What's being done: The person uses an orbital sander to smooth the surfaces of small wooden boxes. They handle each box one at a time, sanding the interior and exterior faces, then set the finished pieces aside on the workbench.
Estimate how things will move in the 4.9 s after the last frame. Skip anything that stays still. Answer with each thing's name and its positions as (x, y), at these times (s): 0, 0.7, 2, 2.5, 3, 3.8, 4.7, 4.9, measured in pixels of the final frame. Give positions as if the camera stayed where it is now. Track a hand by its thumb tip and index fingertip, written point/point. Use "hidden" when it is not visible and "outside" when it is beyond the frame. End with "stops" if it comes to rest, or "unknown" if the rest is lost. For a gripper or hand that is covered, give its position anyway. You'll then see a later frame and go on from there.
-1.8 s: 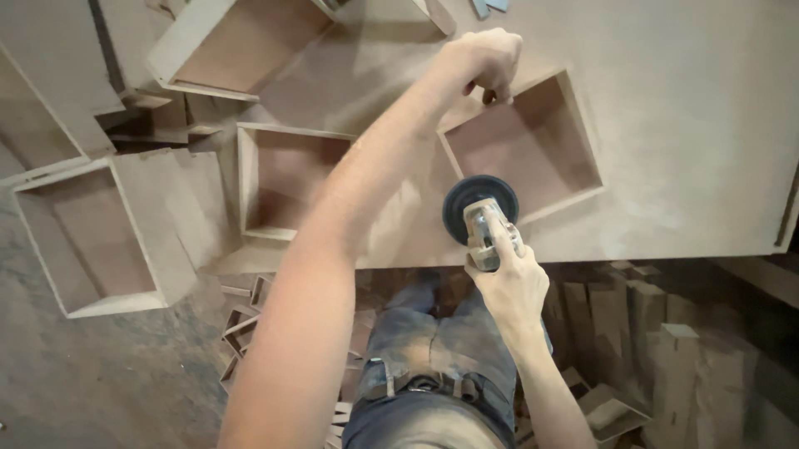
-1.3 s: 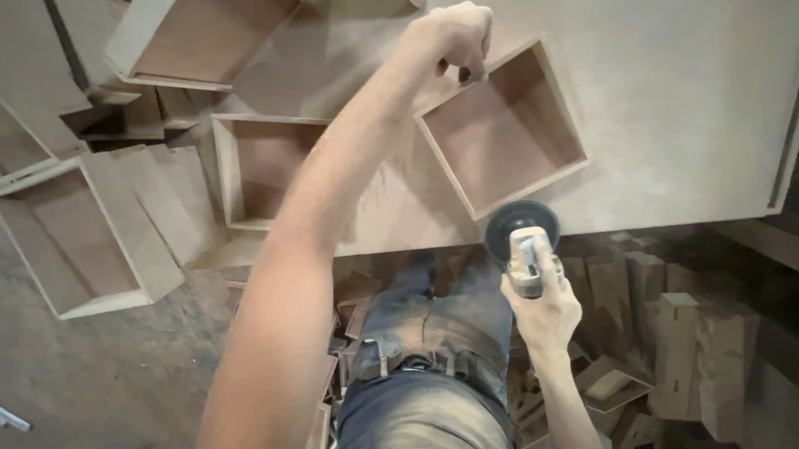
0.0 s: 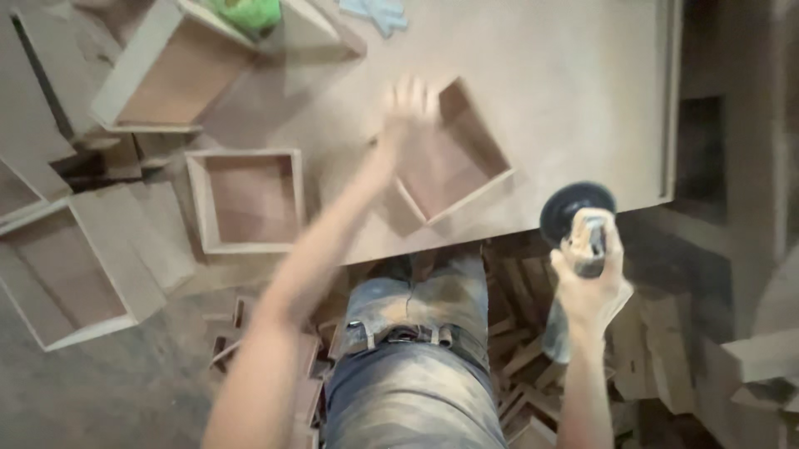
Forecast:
handheld sander with black disc: (584, 239) (545, 243) (558, 237) (422, 157) (443, 150) (572, 245) (447, 147) (493, 156)
small square wooden box: (447, 150) (444, 165) (448, 165) (461, 178) (456, 180) (452, 172) (466, 180) (459, 178)
left hand: (428, 112)/(428, 91) (440, 232)/(438, 224) (400, 188)/(393, 200) (409, 207)/(401, 215) (407, 207)/(402, 219) (432, 135)/(427, 114) (416, 198)/(407, 207) (417, 198)/(407, 206)
right hand: (555, 249)/(610, 219) (524, 256)/(568, 222) (532, 249)/(589, 217) (417, 182)/(415, 139) (439, 180)/(440, 130) (547, 257)/(598, 226) (441, 176)/(446, 131) (480, 183)/(500, 136)

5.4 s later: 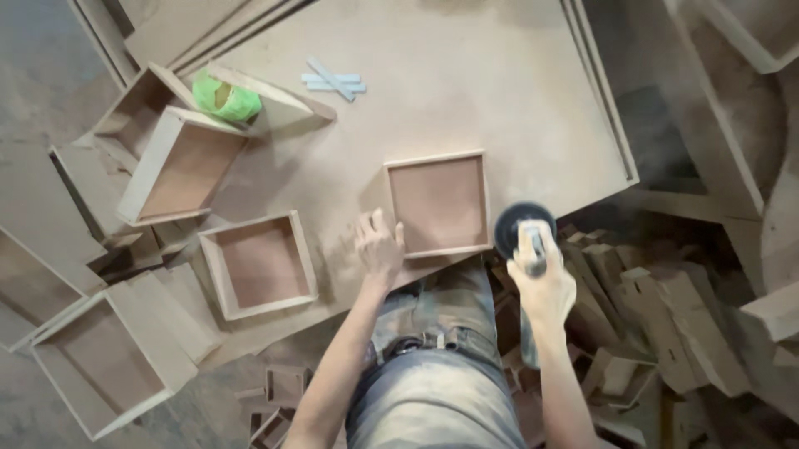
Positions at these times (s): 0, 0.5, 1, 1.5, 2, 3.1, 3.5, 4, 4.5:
handheld sander with black disc: (531, 244) (511, 218) (465, 169) (513, 216) (493, 280) (558, 285) (546, 273) (548, 268) (568, 277)
small square wooden box: (437, 206) (446, 208) (447, 219) (448, 212) (450, 211) (410, 164) (379, 183) (360, 181) (392, 195)
left hand: (400, 226)/(382, 212) (402, 196)/(396, 198) (406, 203)/(401, 209) (404, 202)/(399, 207) (400, 199)/(395, 204) (395, 205)/(401, 208) (394, 221)/(412, 223) (349, 232)/(341, 225) (350, 238)/(373, 242)
right hand: (509, 261)/(542, 228) (493, 239)/(524, 200) (452, 194)/(466, 149) (495, 239)/(523, 198) (481, 304)/(498, 271) (536, 294)/(581, 266) (524, 284)/(567, 250) (527, 282)/(572, 248) (545, 285)/(596, 259)

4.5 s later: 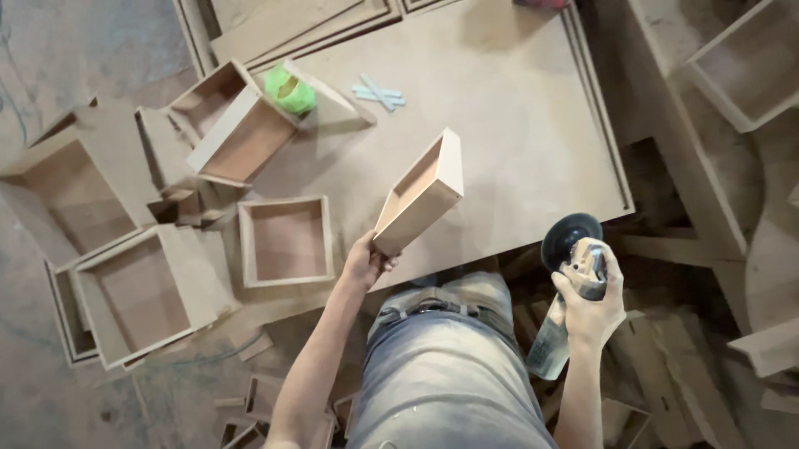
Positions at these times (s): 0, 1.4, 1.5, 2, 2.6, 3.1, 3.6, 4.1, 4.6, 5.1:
handheld sander with black disc: (578, 266) (605, 285) (609, 272) (541, 205) (561, 230) (577, 224) (445, 227) (414, 240) (622, 229) (556, 247)
small square wooden box: (419, 193) outside outside hidden hidden hidden hidden hidden hidden hidden
small square wooden box: (287, 241) (287, 241) (287, 241) (290, 256) (404, 203) (430, 210) (427, 218) (432, 212) (419, 221) (412, 230)
left hand: (376, 229)/(396, 236) (530, 175)/(529, 163) (429, 215)/(415, 191) (349, 272)/(335, 263) (394, 252)/(399, 240) (393, 229)/(399, 215) (413, 237)/(410, 227) (411, 240)/(408, 224) (410, 248)/(405, 237) (406, 255)/(402, 212)
right hand: (556, 274)/(604, 249) (578, 298)/(625, 279) (584, 281)/(631, 262) (521, 220)/(562, 178) (533, 239)/(591, 210) (548, 239)/(610, 209) (448, 258)/(453, 204) (429, 269)/(407, 223) (598, 248)/(650, 202) (537, 268)/(579, 222)

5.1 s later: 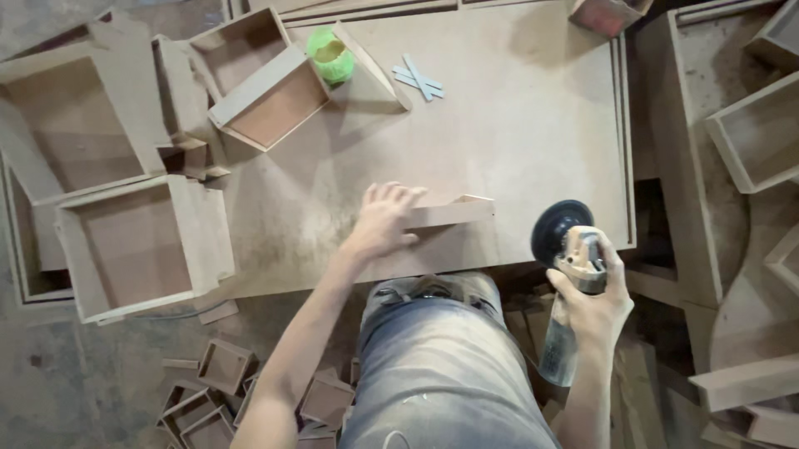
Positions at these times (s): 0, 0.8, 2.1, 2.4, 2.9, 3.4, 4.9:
handheld sander with black disc: (574, 254) (413, 233) (458, 228) (514, 230) (618, 288) (557, 252) (410, 224)
small square wooden box: (442, 212) (424, 206) (445, 189) (446, 194) (457, 197) (440, 204) (402, 200)
left hand: (410, 239)/(417, 195) (393, 214)/(396, 205) (398, 217)/(396, 212) (397, 217)/(393, 213) (415, 229)/(414, 210) (403, 223)/(409, 175) (399, 216)/(400, 198)
right hand: (551, 271)/(601, 235) (423, 265)/(409, 221) (456, 262)/(464, 214) (504, 261)/(521, 209) (589, 297)/(649, 272) (535, 271)/(580, 229) (420, 257)/(406, 208)

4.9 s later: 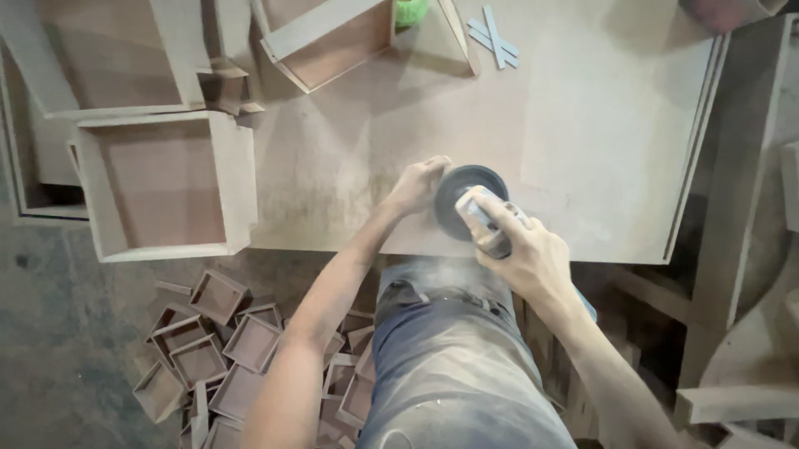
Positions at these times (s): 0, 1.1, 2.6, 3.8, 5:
handheld sander with black disc: (479, 213) (532, 230) (484, 206) (471, 197) (508, 207)
small square wooden box: (493, 193) (491, 195) (509, 186) stops
right hand: (481, 250)/(481, 196) (520, 263)/(551, 214) (480, 243)/(490, 184) (474, 235)/(469, 183) (508, 246)/(513, 190)

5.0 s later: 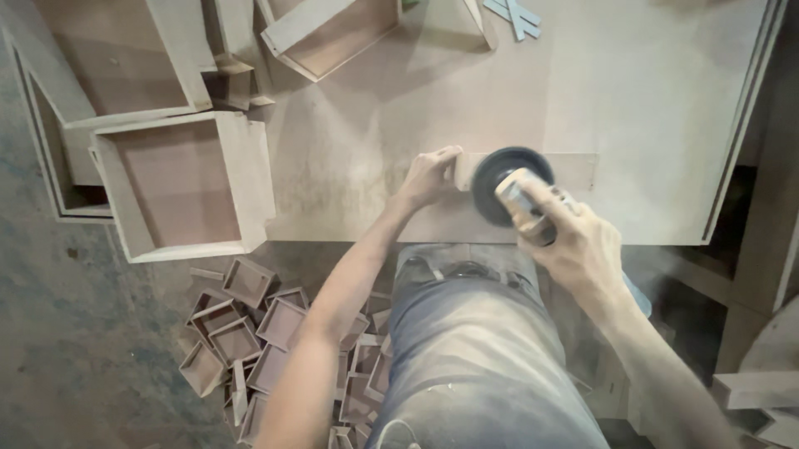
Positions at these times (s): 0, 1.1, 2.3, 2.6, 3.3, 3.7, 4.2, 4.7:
handheld sander with black disc: (522, 197) (554, 196) (545, 209) (630, 219) (534, 214) (602, 231) (666, 286) (646, 264)
small square wooden box: (524, 172) (517, 179) (485, 185) (489, 181) (480, 186) (479, 177) (457, 159) (469, 134)
left hand: (454, 174)/(463, 151) (448, 176)/(458, 158) (446, 187)/(446, 172) (446, 187)/(445, 173) (444, 189)/(440, 173) (446, 184)/(441, 167) (475, 164)/(473, 138) (408, 170)/(412, 120)
right hand: (522, 238)/(527, 179) (537, 228)/(571, 169) (533, 239)/(557, 193) (600, 238)/(656, 197) (520, 242)/(549, 198) (577, 255)/(627, 214) (632, 291)/(705, 273) (612, 275)/(683, 248)

